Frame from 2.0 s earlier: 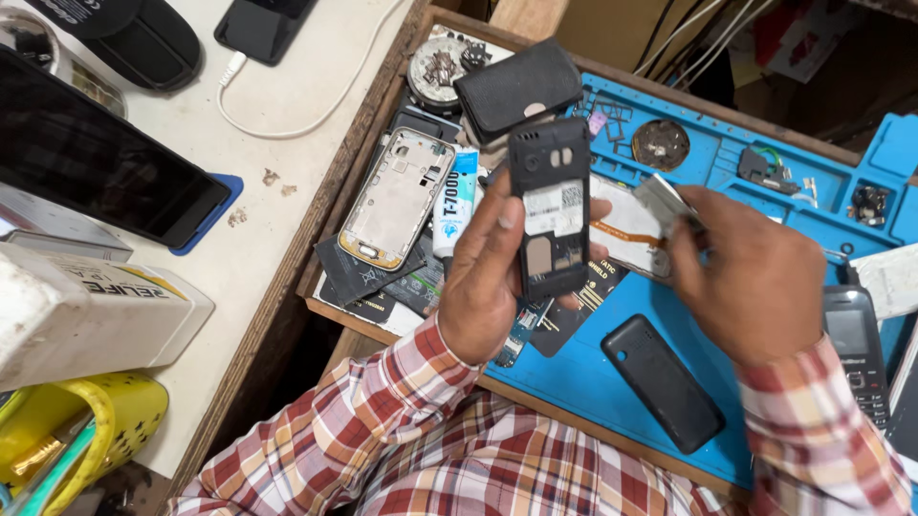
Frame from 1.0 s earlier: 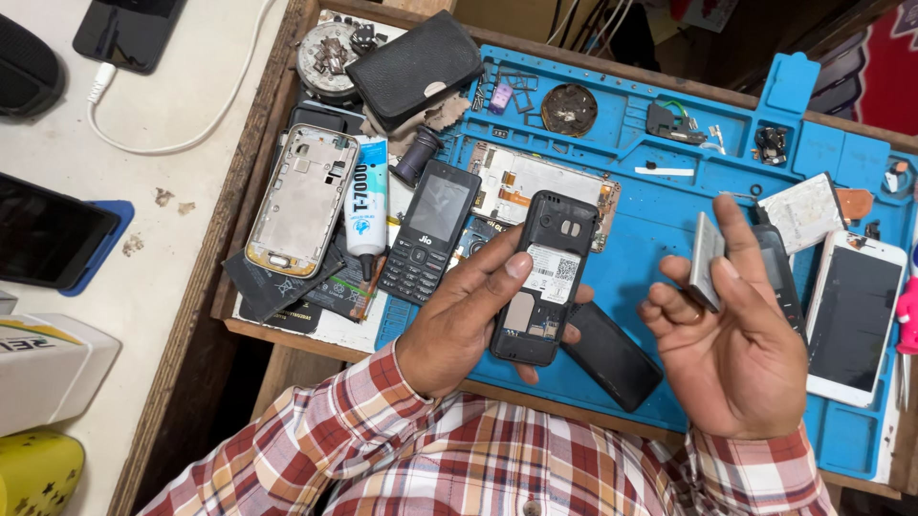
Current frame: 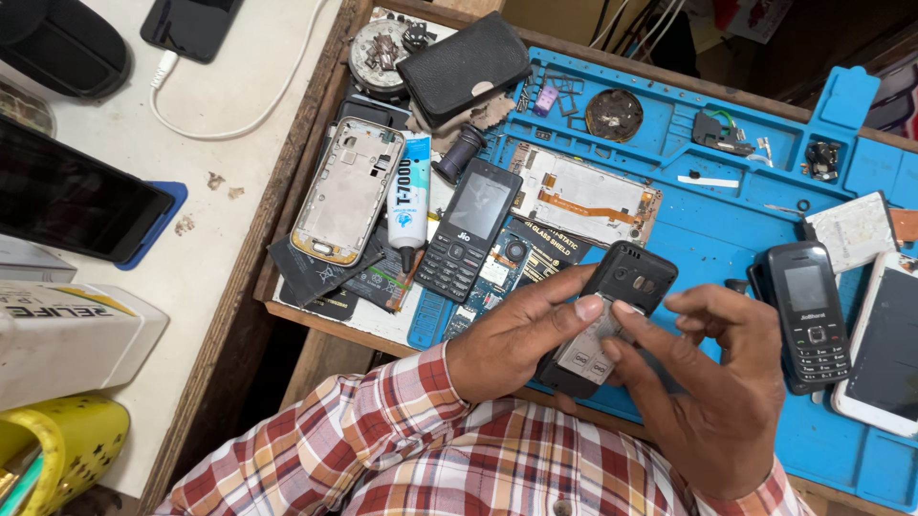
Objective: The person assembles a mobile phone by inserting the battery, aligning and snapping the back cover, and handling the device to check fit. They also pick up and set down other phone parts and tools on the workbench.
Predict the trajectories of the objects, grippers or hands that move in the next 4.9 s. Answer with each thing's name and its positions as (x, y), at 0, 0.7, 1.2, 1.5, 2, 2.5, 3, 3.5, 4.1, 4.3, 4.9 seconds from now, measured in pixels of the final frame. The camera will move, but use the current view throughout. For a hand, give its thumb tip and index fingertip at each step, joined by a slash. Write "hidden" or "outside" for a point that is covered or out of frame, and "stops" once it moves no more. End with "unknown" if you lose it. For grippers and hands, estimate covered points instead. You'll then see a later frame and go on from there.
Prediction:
black keypad phone with removable back: (608, 318) (612, 289) (638, 308) (573, 226) (592, 264) (544, 216) (520, 229) (629, 447) (614, 431) (612, 428) (607, 426)
grey and white phone battery: (594, 348) (609, 311) (651, 289) (673, 278) (677, 259) stops
black phone back cover: (630, 366) (630, 366) (630, 366) (630, 366) (630, 366) (611, 356) (600, 344) stops
black Jio keypad phone: (469, 229) (469, 229) (469, 229) (469, 229) (469, 229) (469, 229) (469, 229) (469, 229) (445, 230) (464, 217) (583, 171)
left hand: (590, 302)/(635, 283) (586, 307)/(624, 251) (617, 359)/(616, 266) (551, 271)/(572, 201) (593, 319)/(579, 211) (556, 272)/(532, 178) (529, 289)/(546, 215) (589, 501)/(639, 418) (571, 488)/(629, 408) stops
right hand: (617, 350)/(635, 317) (601, 351)/(646, 282) (627, 351)/(648, 264) (694, 305)/(712, 258) (629, 388)/(664, 320) (645, 418)/(678, 359) (719, 418)/(728, 370) (654, 278)/(660, 224) (503, 207)/(452, 176) (522, 195)/(487, 165) (625, 185)/(622, 163)

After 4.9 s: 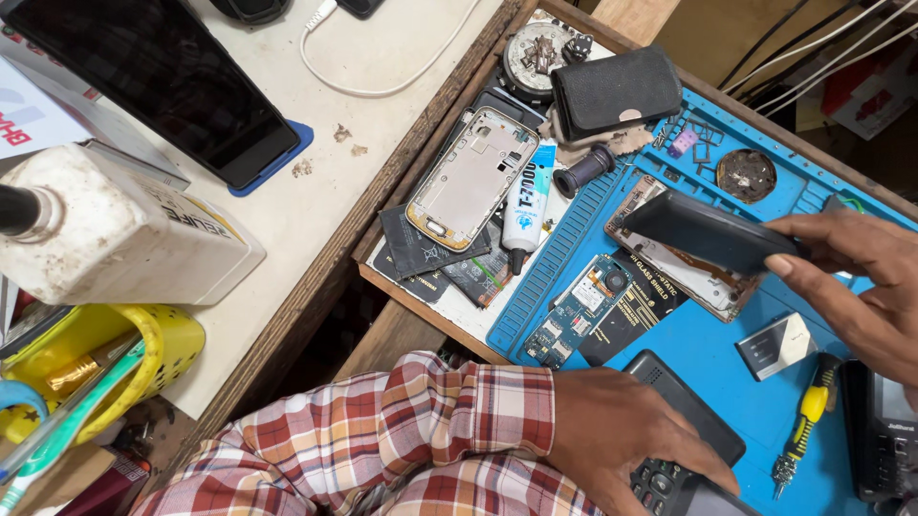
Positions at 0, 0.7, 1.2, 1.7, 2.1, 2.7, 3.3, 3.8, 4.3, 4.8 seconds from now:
black keypad phone with removable back: (688, 494) (680, 496) (684, 496) (687, 498) (682, 497) (682, 499) (707, 498) (753, 396) stops
black Jio keypad phone: (710, 232) (606, 219) stops
blue circuit board with screen: (578, 311) (578, 311) (586, 312) (609, 329) (613, 338) (619, 351) (623, 354) (626, 334) (627, 330) (632, 329)
left hand: outside/(721, 488) outside/(743, 506) outside/(738, 502) outside/(740, 507) outside/(738, 505) outside/(733, 506) outside/(758, 499) (721, 373)/(742, 440) (719, 355)/(743, 439) (713, 359)/(757, 403)
right hand: (764, 261)/(762, 237) (641, 265)/(625, 242) (631, 322)/(620, 269) (670, 349)/(678, 337) (673, 351)/(684, 346) (669, 372)/(671, 339) (675, 368)/(683, 342) (700, 367)/(691, 326) (695, 369)/(685, 341) (696, 380)/(690, 340)

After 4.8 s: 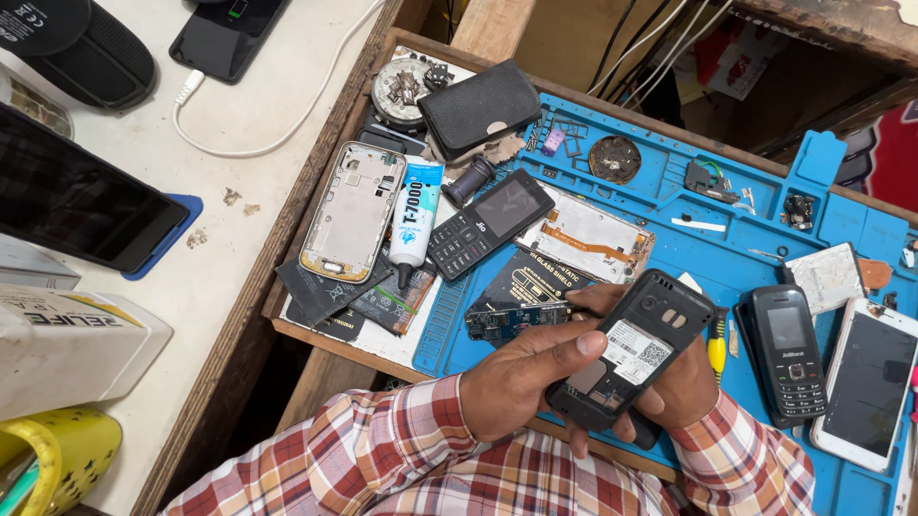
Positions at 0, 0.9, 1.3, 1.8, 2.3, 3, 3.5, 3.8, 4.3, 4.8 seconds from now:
black keypad phone with removable back: (631, 350) (657, 424) (651, 410) (647, 383) (633, 335) (617, 324) (617, 332) (612, 335) (614, 337) (622, 358)
blue circuit board with screen: (526, 318) (546, 311) (540, 322) (531, 320) (530, 315) (519, 311) stops
left hand: (585, 330)/(642, 358) (631, 404)/(655, 445) (615, 371)/(656, 420) (606, 359)/(652, 391) (579, 315)/(646, 330) (569, 305)/(629, 297) (569, 299)/(625, 307) (572, 306)/(614, 317) (556, 280)/(624, 329) (601, 333)/(641, 359)
right hand: (597, 349)/(583, 314) (617, 299)/(611, 262) (601, 304)/(596, 267) (592, 311)/(580, 279) (598, 339)/(596, 304) (668, 291)/(660, 274) (687, 310)/(693, 264) (645, 323)/(668, 265) (671, 302)/(670, 275) (701, 295)/(666, 287)

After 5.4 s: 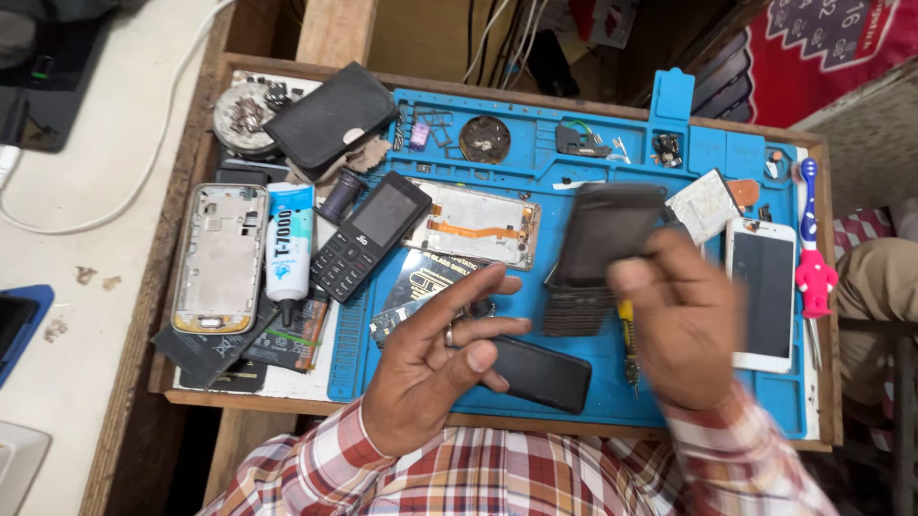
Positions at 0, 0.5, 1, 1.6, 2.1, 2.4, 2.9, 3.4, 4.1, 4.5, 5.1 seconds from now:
black keypad phone with removable back: (600, 261) (849, 306) (631, 321) (456, 360) (464, 360) (500, 396) (531, 434) (532, 450) (412, 315) (436, 322) (432, 319)
black phone back cover: (538, 374) (538, 374) (538, 374) (538, 374) (538, 374) (538, 374) (538, 374) (538, 374) (538, 374) (520, 378) (506, 385)
blue circuit board with screen: (416, 315) (416, 315) (416, 315) (416, 315) (416, 315) (416, 315) (416, 315) (419, 293) (375, 314) (339, 331) (339, 331)
black JioBharat keypad phone: (663, 292) (663, 292) (663, 292) (664, 283) (810, 264) (678, 278) (670, 286) (661, 296) stops
left hand: (485, 347)/(493, 267) (487, 339)/(509, 300) (525, 407)/(527, 304) (462, 310)/(495, 267) (484, 337)/(515, 278) (526, 411)/(557, 342) (526, 495)/(567, 410) (517, 492)/(578, 431) (370, 265)/(451, 222) (402, 272)/(479, 243) (385, 273)/(474, 244)
right hand: (627, 271)/(618, 253) (873, 304)/(864, 291) (654, 358)/(694, 312) (658, 310)/(706, 237) (802, 303)/(813, 294) (648, 283)/(672, 261) (519, 320)/(521, 262) (466, 298)/(469, 267) (515, 397)/(521, 335) (522, 416)/(547, 348) (510, 425)/(543, 356)

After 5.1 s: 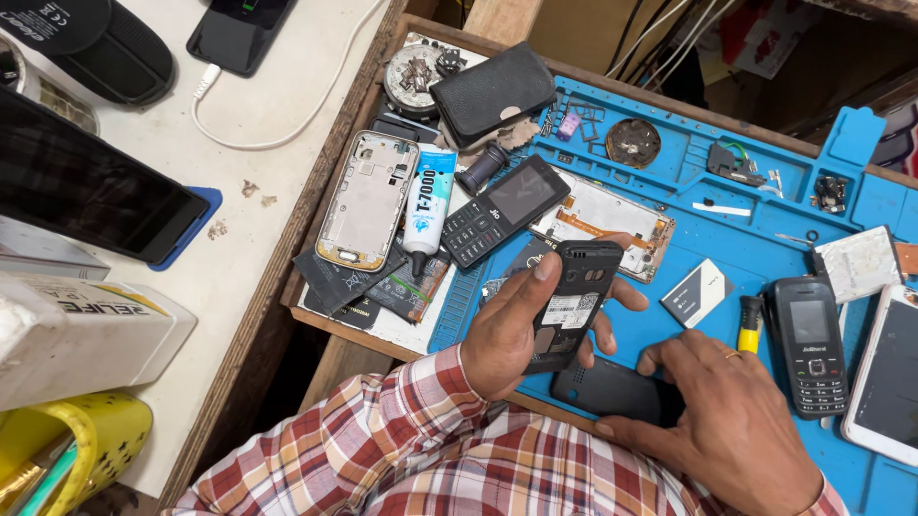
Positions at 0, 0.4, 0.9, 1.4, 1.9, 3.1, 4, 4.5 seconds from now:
black keypad phone with removable back: (571, 305) (556, 297) (576, 329) (560, 333) (549, 323) (597, 350) (589, 306) (601, 359)
black phone back cover: (617, 391) (662, 380) (589, 328) (565, 345) (541, 331) (671, 336) (617, 306) (643, 357)
left hand: (545, 249)/(624, 242) (519, 233)/(595, 213) (556, 275)/(621, 245) (517, 235)/(602, 237) (517, 246)/(586, 239) (604, 310)/(609, 301) (572, 259)/(606, 241) (617, 321)/(632, 312)
right hand: (606, 433)/(654, 374) (705, 389)/(707, 350) (612, 358)/(626, 332) (606, 365)/(617, 340) (546, 404)/(581, 337) (621, 370)/(604, 343) (565, 402)/(627, 296) (618, 365)/(647, 308)

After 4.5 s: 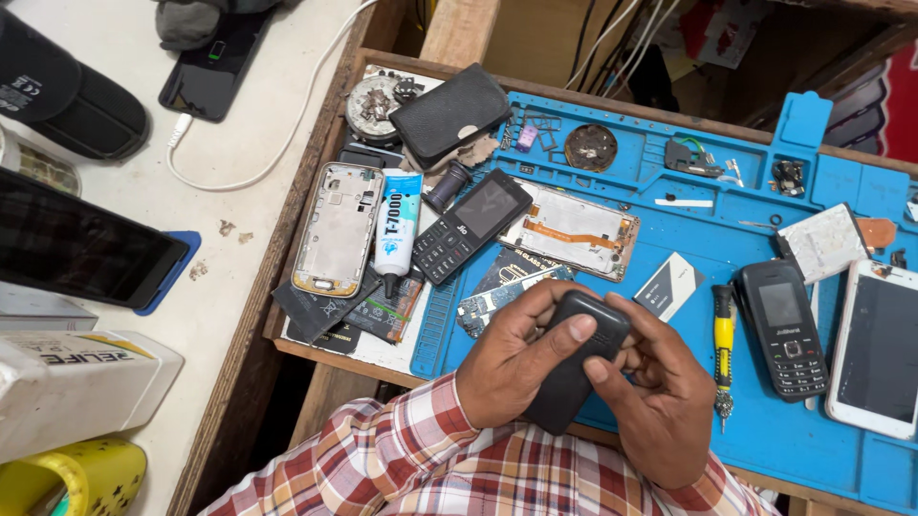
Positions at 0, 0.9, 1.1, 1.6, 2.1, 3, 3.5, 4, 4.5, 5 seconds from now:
black keypad phone with removable back: (574, 361) (530, 321) (573, 295) (584, 312) (621, 373) (693, 321) (902, 358) (813, 323) stops
black phone back cover: (574, 361) (538, 318) (580, 293) (589, 310) (613, 366) hidden hidden hidden hidden hidden
blue circuit board with screen: (509, 300) (509, 300) (509, 300) (509, 300) (509, 300) (509, 300) (509, 300) (509, 300) (509, 297) (593, 327)
black JioBharat keypad phone: (783, 328) (783, 328) (783, 328) (783, 328) (783, 328) (783, 328) (783, 328) (764, 321) (726, 315) (726, 315)
left hand: (580, 324)/(597, 312) (519, 270)/(547, 266) (558, 298)/(583, 292) (556, 293)/(597, 297) (587, 333)/(627, 363) (600, 358)/(618, 337) (600, 349)/(608, 323) (600, 485)/(617, 466) (597, 483)/(616, 457) (544, 336)/(546, 301)
right hand: (594, 366)/(617, 306) (558, 384)/(564, 336) (590, 363)/(591, 323) (587, 382)/(598, 328) (625, 386)/(669, 315) (688, 333)/(688, 285) outside (724, 342)/(787, 292) (531, 327)/(530, 267) (638, 350)/(649, 323)

